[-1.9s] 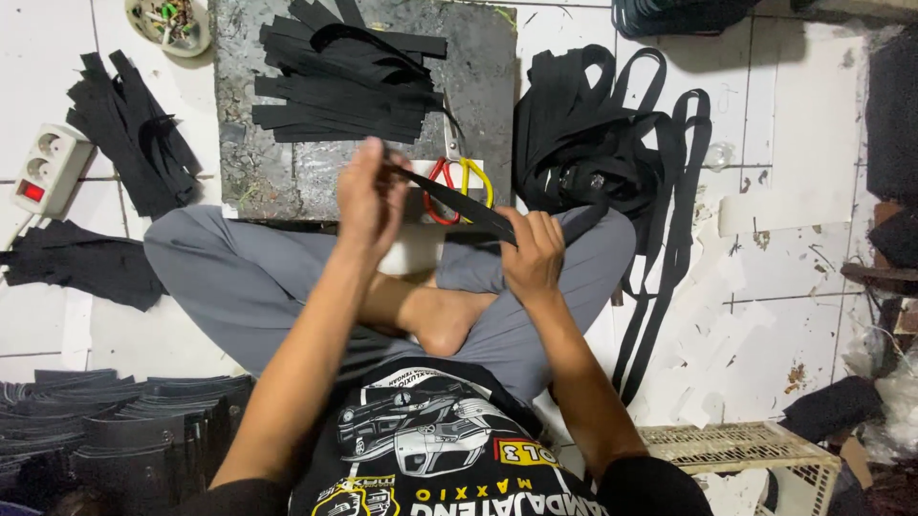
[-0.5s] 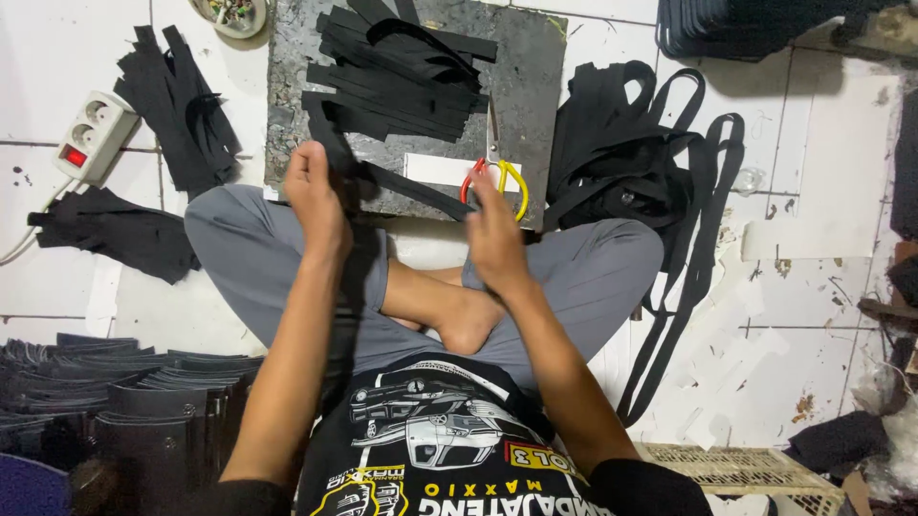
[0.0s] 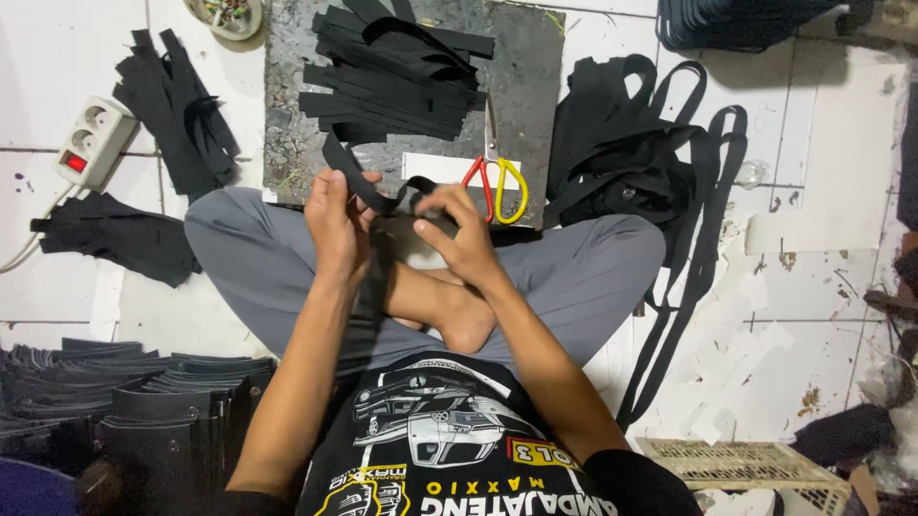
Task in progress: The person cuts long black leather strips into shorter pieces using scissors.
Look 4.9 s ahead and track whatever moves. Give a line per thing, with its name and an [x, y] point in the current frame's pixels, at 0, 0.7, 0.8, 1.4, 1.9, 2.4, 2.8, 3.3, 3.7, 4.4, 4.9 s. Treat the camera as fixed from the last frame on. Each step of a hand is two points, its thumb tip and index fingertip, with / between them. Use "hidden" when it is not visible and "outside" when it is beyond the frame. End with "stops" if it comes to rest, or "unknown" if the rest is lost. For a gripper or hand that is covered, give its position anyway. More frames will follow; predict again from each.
red and yellow scissors: [492, 168] [492, 168] [492, 168] [492, 168] [492, 168] [492, 168] [492, 168] [515, 193] [538, 243] [535, 243] [544, 246]
long black leather strip: [394, 198] [393, 198] [398, 195] [465, 182] [447, 182] [465, 183] [480, 167] [484, 168] [477, 167] [477, 177] [479, 179]
left hand: [338, 174]/[350, 171] [291, 153]/[312, 153] [275, 149]/[296, 150] [337, 162]/[324, 173] [366, 171]/[337, 172] [407, 176]/[386, 171] [423, 176]/[404, 158] [469, 221]/[455, 176] [455, 219]/[446, 174] [462, 218]/[454, 176] [498, 226]/[497, 180]
right hand: [414, 226]/[417, 213] [487, 235]/[495, 232] [514, 227]/[524, 227] [644, 195]/[660, 206] [541, 200]/[554, 179] [542, 192]/[546, 184] [526, 201]/[536, 190] [512, 223]/[532, 186] [520, 236]/[519, 234] [517, 232]/[516, 245] [537, 233]/[531, 242]

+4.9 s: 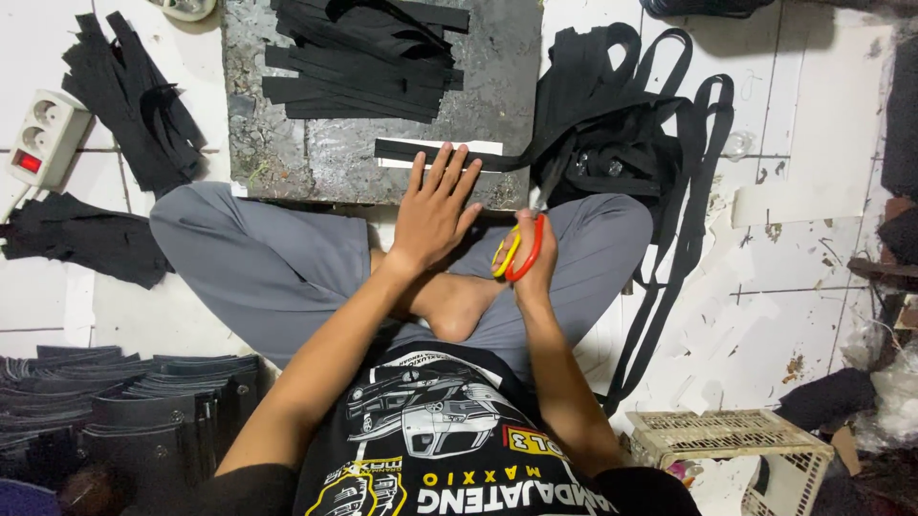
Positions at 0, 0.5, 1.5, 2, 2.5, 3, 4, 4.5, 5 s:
red and yellow scissors: [528, 226] [510, 240] [552, 222] [575, 228] [516, 242] [509, 233] stops
right hand: [520, 213]/[515, 221] [496, 230]/[495, 237] [544, 213]/[534, 213] [595, 213]/[562, 219] [502, 233]/[501, 247] [489, 227]/[492, 234] stops

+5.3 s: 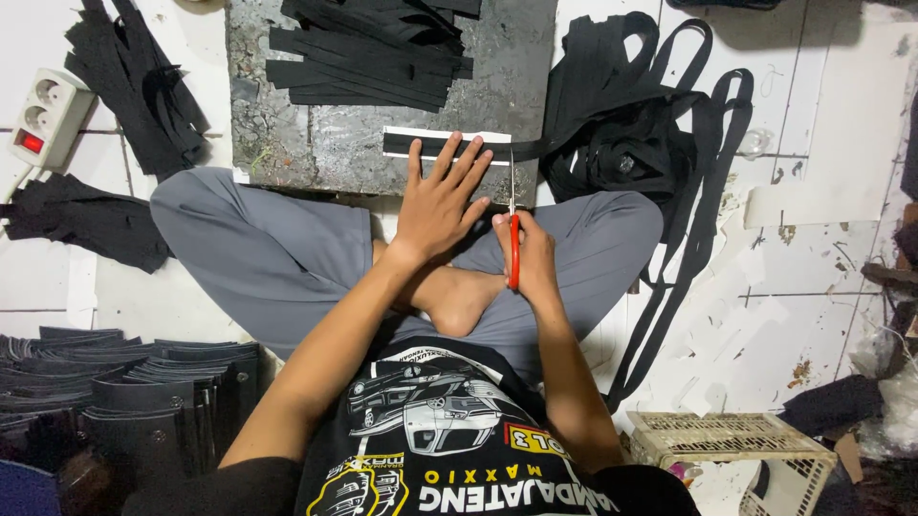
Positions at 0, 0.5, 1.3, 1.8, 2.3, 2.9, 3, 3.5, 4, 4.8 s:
red and yellow scissors: [514, 222] [478, 228] [434, 214] [433, 214] [469, 241] [520, 241] [521, 237] [522, 225] stops
long black leather strip: [465, 148] [460, 149] [452, 154] [497, 159] [497, 159] [497, 155] [493, 153] [475, 150] stops
short black leather piece: hidden hidden hidden [351, 144] [352, 105] [358, 97] stops
left hand: [488, 199]/[489, 150] [454, 158]/[447, 124] [414, 145]/[406, 150] [415, 147]/[406, 147] [400, 83]/[390, 82] [480, 200]/[481, 150] [471, 197]/[472, 148] [453, 193]/[452, 143] [493, 192]/[488, 137] unknown
right hand: [495, 217]/[497, 225] [461, 228]/[462, 228] [418, 210]/[417, 222] [420, 207]/[428, 232] [454, 237]/[454, 245] [511, 235]/[502, 243] [512, 229]/[503, 241] [506, 216]/[505, 234] [506, 215]/[502, 227] [506, 217]/[502, 225]

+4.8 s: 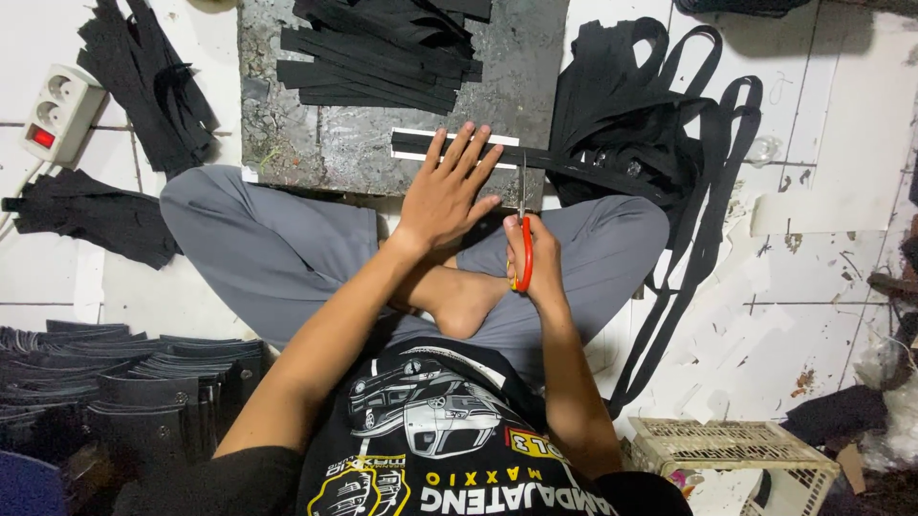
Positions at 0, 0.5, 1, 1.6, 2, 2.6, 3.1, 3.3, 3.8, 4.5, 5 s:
red and yellow scissors: [524, 225] [522, 224] [518, 222] [518, 220] [484, 229] [467, 218] [461, 220] [473, 230] [516, 244] [524, 222] [529, 220]
long black leather strip: [473, 151] [474, 151] [474, 151] [473, 149] [471, 152] [476, 151] [523, 159] [523, 159] [538, 161] [481, 153] [474, 150]
short black leather piece: hidden hidden hidden hidden hidden hidden [384, 151] [371, 113] [362, 93] stops
right hand: [508, 219]/[504, 228] [507, 218]/[503, 226] [501, 214]/[498, 222] [501, 211]/[503, 228] [467, 224]/[467, 226] [449, 214]/[449, 222] [446, 214]/[451, 234] [455, 225]/[457, 235] [508, 236]/[496, 245] [514, 211]/[502, 223] [516, 208]/[509, 224]

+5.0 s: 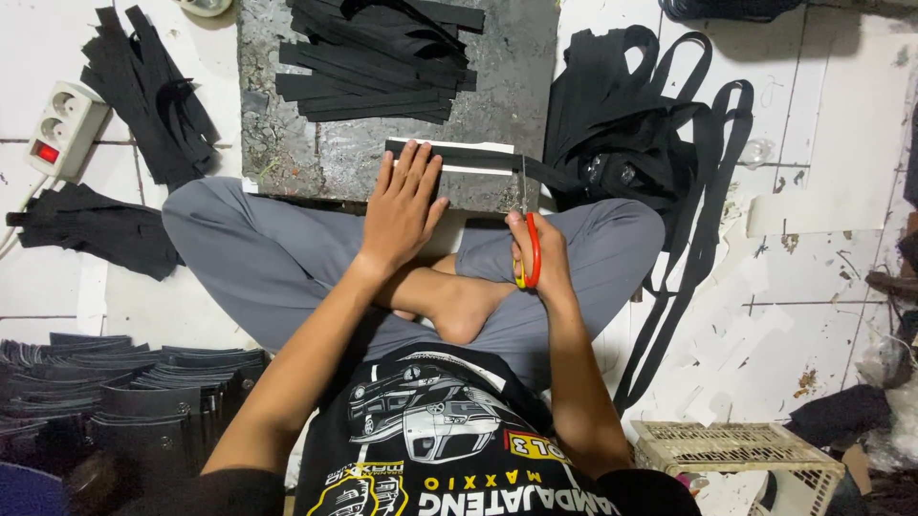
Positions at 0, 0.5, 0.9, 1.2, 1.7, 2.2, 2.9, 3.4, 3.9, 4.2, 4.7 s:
red and yellow scissors: [526, 225] [529, 224] [531, 229] [520, 232] [522, 232] [521, 232] [517, 229] [513, 226] [475, 236] [455, 235] [453, 226]
left hand: [446, 201]/[437, 154] [500, 206]/[499, 156] unknown
right hand: [513, 214]/[506, 230] [514, 214]/[511, 233] [520, 217]/[507, 228] [507, 221]/[496, 231] [511, 222]/[497, 232] [510, 222]/[498, 234] [503, 219]/[503, 243] [496, 217]/[498, 238] [459, 231]/[457, 235] [437, 231]/[437, 236] [435, 222]/[436, 233]

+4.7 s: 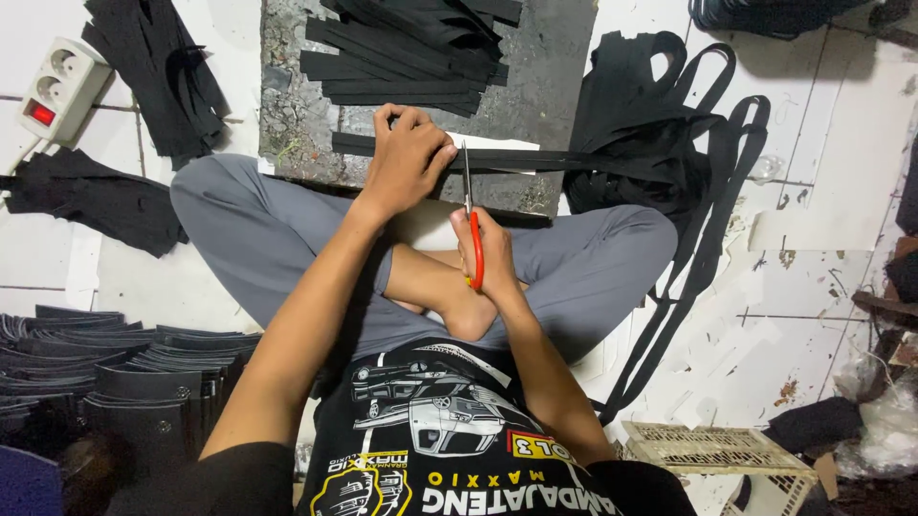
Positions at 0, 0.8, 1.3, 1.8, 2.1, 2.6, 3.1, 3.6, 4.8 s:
red and yellow scissors: [472, 221] [479, 239] [542, 232] [540, 232] [535, 238] [535, 233] [535, 236] [535, 234] [532, 224]
long black leather strip: [485, 158] [534, 150] [545, 147] [504, 148] [495, 147] stops
left hand: [455, 151]/[447, 149] [446, 106]/[436, 98] [519, 200]/[527, 148] [469, 199]/[474, 151] [461, 195]/[465, 150] [472, 191]/[472, 144] [511, 200]/[512, 147] stops
right hand: [455, 215]/[453, 226] [464, 231]/[464, 249] [537, 221]/[521, 227] [532, 222]/[517, 232] [529, 227]/[514, 238] [522, 219]/[519, 245] [523, 224]/[521, 247] [521, 222]/[515, 239] [517, 214]/[510, 223]

